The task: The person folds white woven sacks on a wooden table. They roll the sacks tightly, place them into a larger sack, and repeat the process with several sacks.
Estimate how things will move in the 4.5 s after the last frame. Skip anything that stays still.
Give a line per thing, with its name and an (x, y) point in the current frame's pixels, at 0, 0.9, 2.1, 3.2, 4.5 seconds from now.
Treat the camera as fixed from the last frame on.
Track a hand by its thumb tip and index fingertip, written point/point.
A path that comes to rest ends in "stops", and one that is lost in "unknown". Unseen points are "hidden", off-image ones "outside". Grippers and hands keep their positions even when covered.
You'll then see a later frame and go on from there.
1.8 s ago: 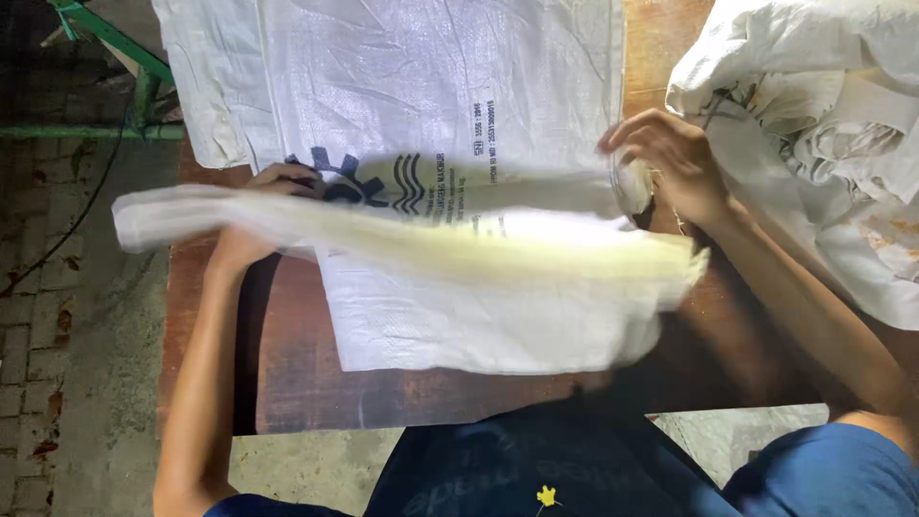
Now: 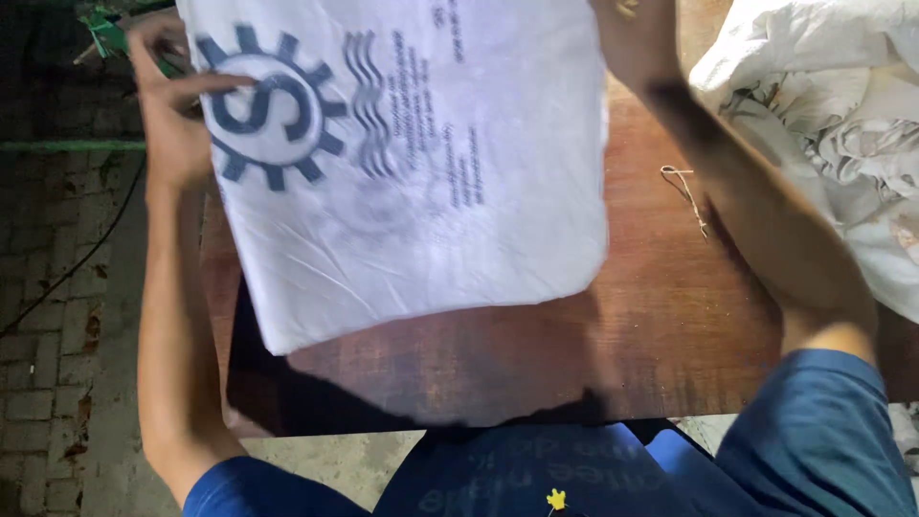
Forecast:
white woven printed sack: (409, 151) (466, 93) (545, 157) (532, 129) (540, 143)
left hand: (272, 121)/(248, 89) (328, 139)/(311, 132) (430, 34)/outside (490, 276)/(505, 248) (526, 270)/(519, 235)
right hand: outside (593, 132)/(624, 148) (574, 353)/(557, 260) (570, 257)/(568, 222) (555, 331)/(553, 274)

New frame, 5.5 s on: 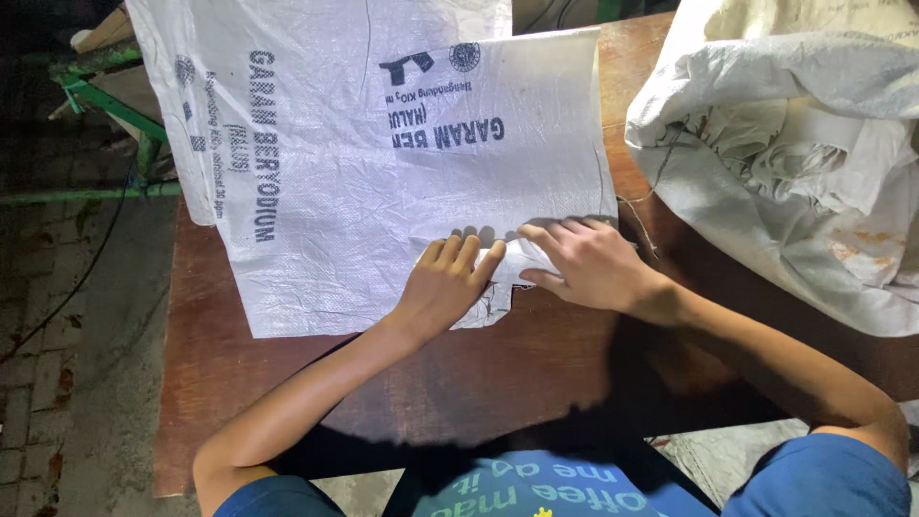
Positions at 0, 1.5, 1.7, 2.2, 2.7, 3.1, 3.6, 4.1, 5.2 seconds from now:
white woven printed sack: (500, 165) (501, 180) (503, 180) (501, 181) (507, 185) (511, 192) (514, 180) (516, 171) (513, 162)
left hand: (487, 271)/(498, 237) (492, 278)/(481, 232) (495, 274)/(480, 228) (490, 266)/(489, 222) (488, 271)/(486, 217) (490, 257)/(492, 211) (508, 241)/(487, 187) (508, 221)/(492, 169) (507, 210)/(492, 143)
right hand: (523, 278)/(532, 238) (528, 268)/(533, 223) (528, 260)/(542, 223) (525, 266)/(529, 210) (535, 251)/(539, 208) (526, 271)/(531, 209) (527, 230)/(542, 200) (516, 219)/(534, 162) (519, 192)/(538, 143)

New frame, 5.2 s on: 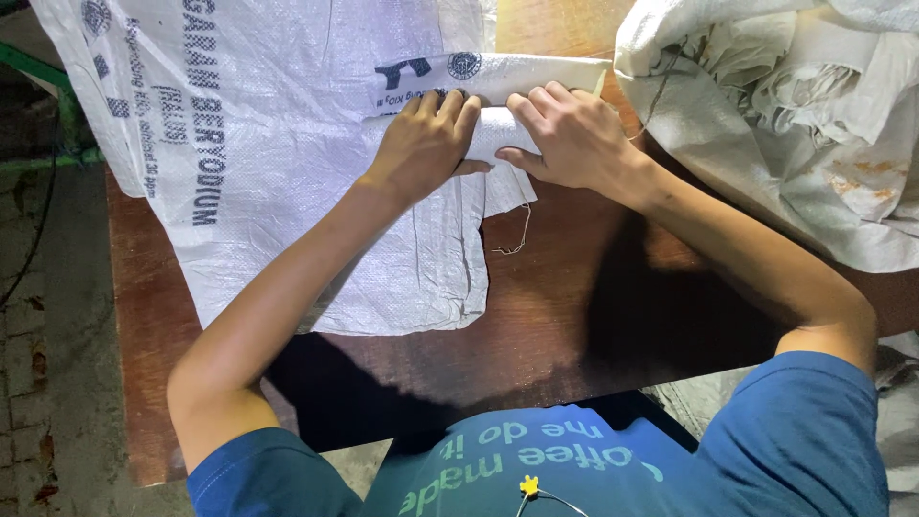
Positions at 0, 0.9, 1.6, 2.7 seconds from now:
white woven printed sack: (491, 122) (500, 153) (514, 141) (506, 143)
left hand: (487, 175)/(469, 101) (494, 192)/(482, 112) (515, 172)/(488, 100) (515, 186)/(472, 103)
right hand: (499, 155)/(518, 100) (508, 184)/(522, 133) (511, 185)/(522, 106) (502, 177)/(531, 116)

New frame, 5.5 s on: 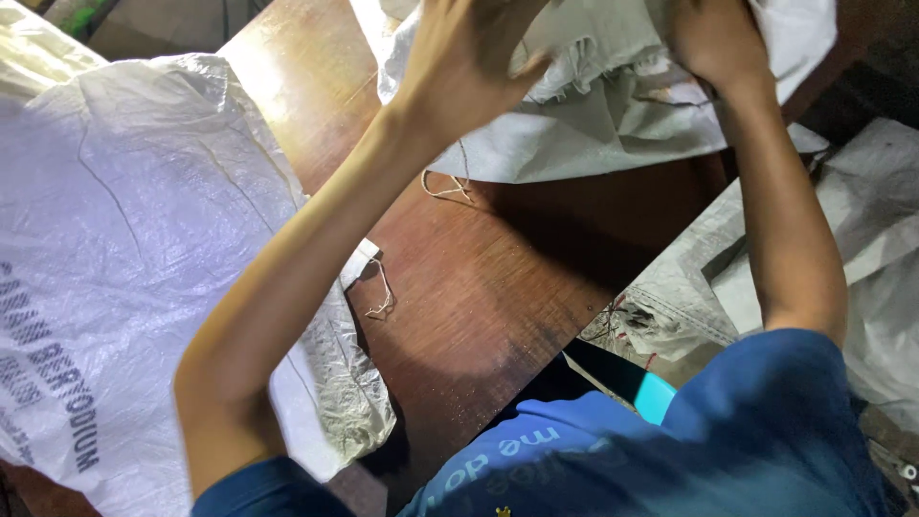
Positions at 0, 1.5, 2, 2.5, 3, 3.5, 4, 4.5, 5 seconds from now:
white woven printed sack: (144, 273) (188, 309) (190, 286) (182, 302) (219, 287) (282, 257) (281, 281) (216, 213) (220, 212)
left hand: (548, 60)/outside (43, 400)/outside (33, 460)/(31, 444) (62, 458)/(45, 464) (99, 418)/(52, 399) (170, 420)/(167, 379) (141, 414)/(128, 394) (117, 358)/(113, 362) (88, 334)/(65, 320)
right hand: (688, 5)/(682, 4) (241, 206)/(209, 186) unknown

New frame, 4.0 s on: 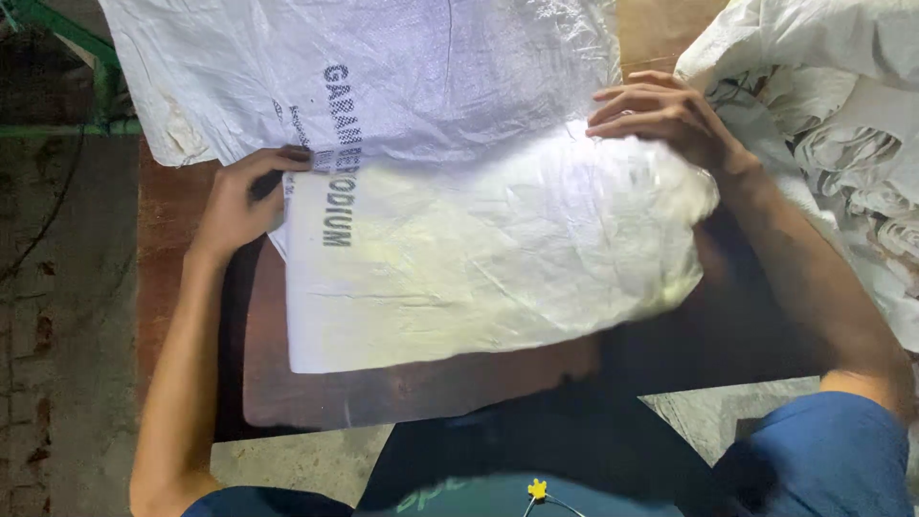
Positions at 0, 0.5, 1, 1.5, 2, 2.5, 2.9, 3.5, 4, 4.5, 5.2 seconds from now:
white woven printed sack: (474, 180) (459, 87) (467, 88) (485, 132) (502, 136) (505, 126) (493, 130) (507, 139) stops
left hand: (299, 189)/(306, 166) (313, 131)/(299, 132) (318, 96)/(308, 71) (341, 68)/(341, 39) (391, 80)/(380, 32) (483, 247)/(475, 175) (452, 158)/(432, 90) (498, 70)/outside (501, 93)/(503, 36) (452, 266)/(461, 187) (433, 220)/(439, 200)
right hand: (610, 149)/(590, 142) (594, 78)/(603, 99) (621, 83)/(628, 60) (661, 196)/(718, 108) (572, 241)/(539, 200) (542, 215)/(519, 203) (520, 258)/(474, 238) (547, 297)/(494, 234) (537, 284)/(487, 235) (524, 196)/(507, 171) (550, 206)/(500, 177)

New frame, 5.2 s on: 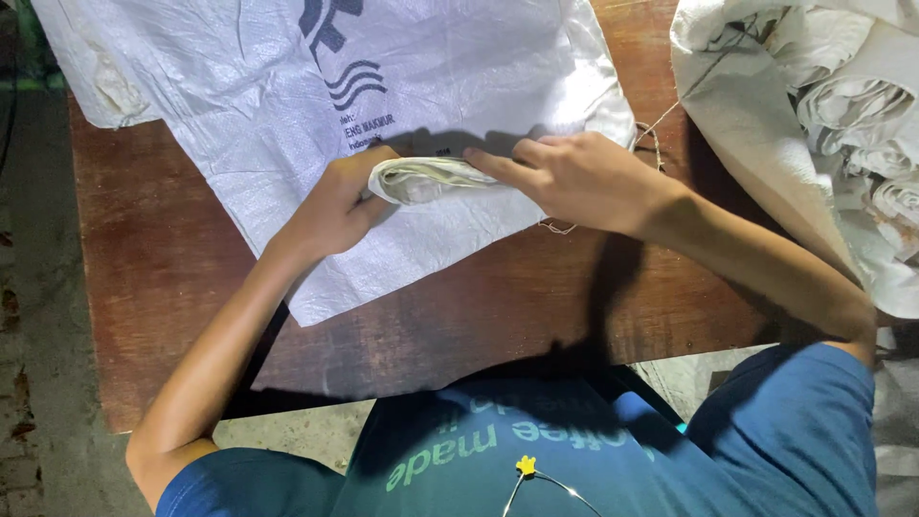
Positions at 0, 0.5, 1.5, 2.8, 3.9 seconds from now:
white woven printed sack: (467, 101) (458, 102) (446, 106) (446, 90) (450, 81)
left hand: (400, 196)/(405, 174) (444, 205)/(461, 162) (434, 173)/(443, 169) (455, 153)/(421, 116) (462, 143)/(421, 74)
right hand: (523, 174)/(469, 145) (498, 194)/(482, 164) (465, 203)/(466, 155) (471, 157)/(490, 109) (462, 120)/(468, 69)

